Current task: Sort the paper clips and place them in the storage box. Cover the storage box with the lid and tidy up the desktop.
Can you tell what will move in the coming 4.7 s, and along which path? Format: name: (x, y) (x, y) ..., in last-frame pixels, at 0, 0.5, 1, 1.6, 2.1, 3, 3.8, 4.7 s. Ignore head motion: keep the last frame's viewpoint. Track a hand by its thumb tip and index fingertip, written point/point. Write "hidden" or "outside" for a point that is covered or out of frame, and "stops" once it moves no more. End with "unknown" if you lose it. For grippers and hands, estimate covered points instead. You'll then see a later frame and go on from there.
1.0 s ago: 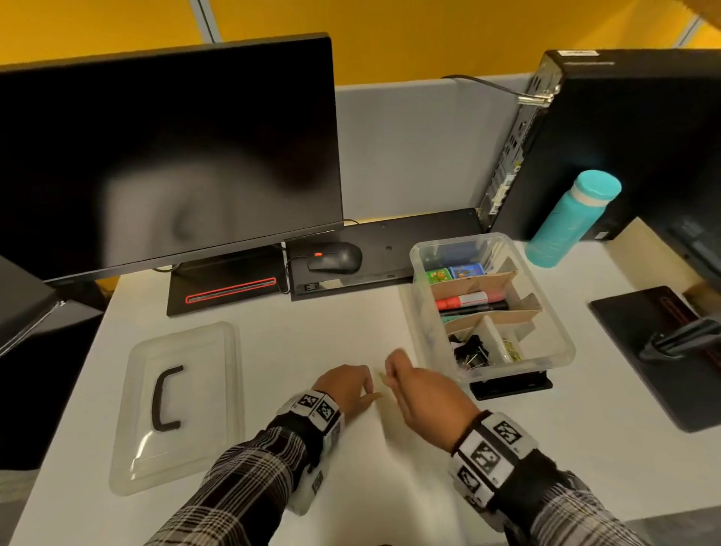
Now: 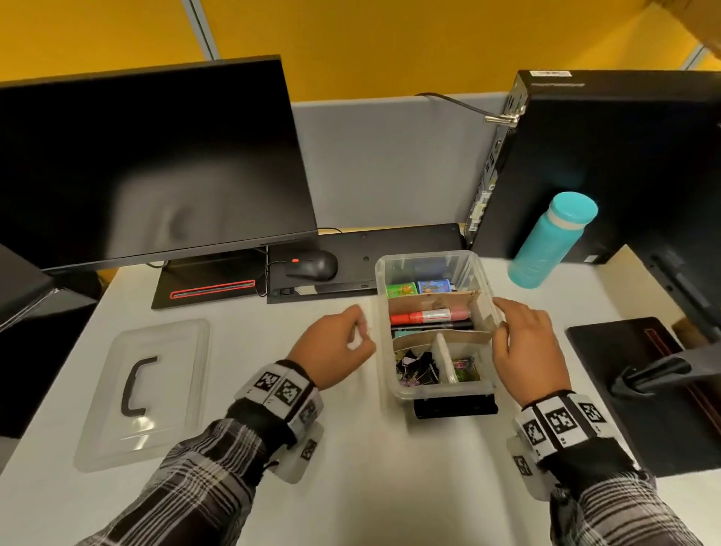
clear plastic storage box with dividers: (437, 329) (437, 329) (437, 329) (437, 329) (437, 329) (437, 329) (439, 356) (420, 330)
clear lid with black handle: (146, 391) (146, 391) (146, 391) (157, 384) (153, 387) (425, 305) (439, 343) (420, 315)
left hand: (371, 338)/(363, 336) (490, 350)/(483, 341) (462, 327)/(473, 327) (152, 363)/(120, 353) (123, 380)/(99, 375) (368, 285)/(362, 287) (395, 281)/(373, 272) (348, 307)/(336, 291)
right hand: (502, 328)/(495, 303) (508, 323)/(502, 304) (504, 327)/(496, 308) (264, 377)/(259, 345) (184, 422)/(194, 383) (488, 340)/(490, 301) (515, 351)/(502, 320) (459, 321)/(494, 281)

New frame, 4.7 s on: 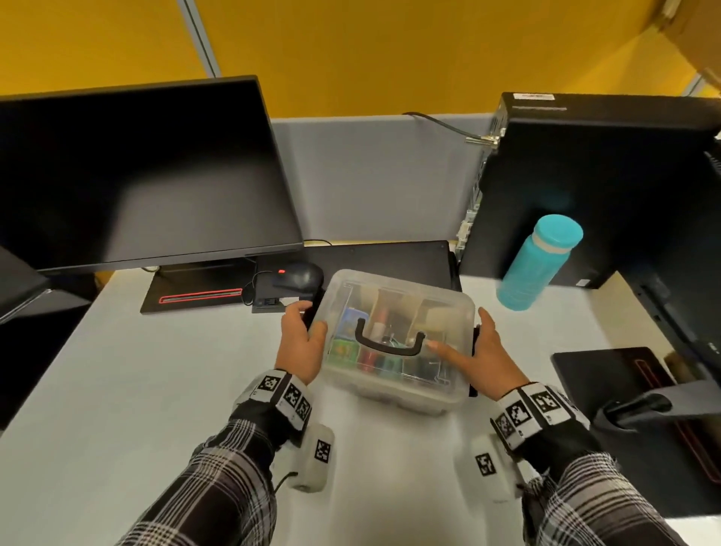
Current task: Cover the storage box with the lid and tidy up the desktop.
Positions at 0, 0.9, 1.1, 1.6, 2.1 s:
clear plastic storage box with dividers: (394, 349) (395, 329) stops
clear lid with black handle: (394, 333) (391, 309) (392, 309) (394, 307) (393, 303)
left hand: (323, 322)/(313, 304) (365, 316)/(328, 291) (364, 315)/(331, 288) (372, 300)/(332, 272) (367, 302)/(326, 269)
right hand: (429, 343)/(473, 303) (437, 303)/(462, 277) (437, 303)/(461, 277) (435, 303)/(457, 277) (412, 313)/(468, 274)

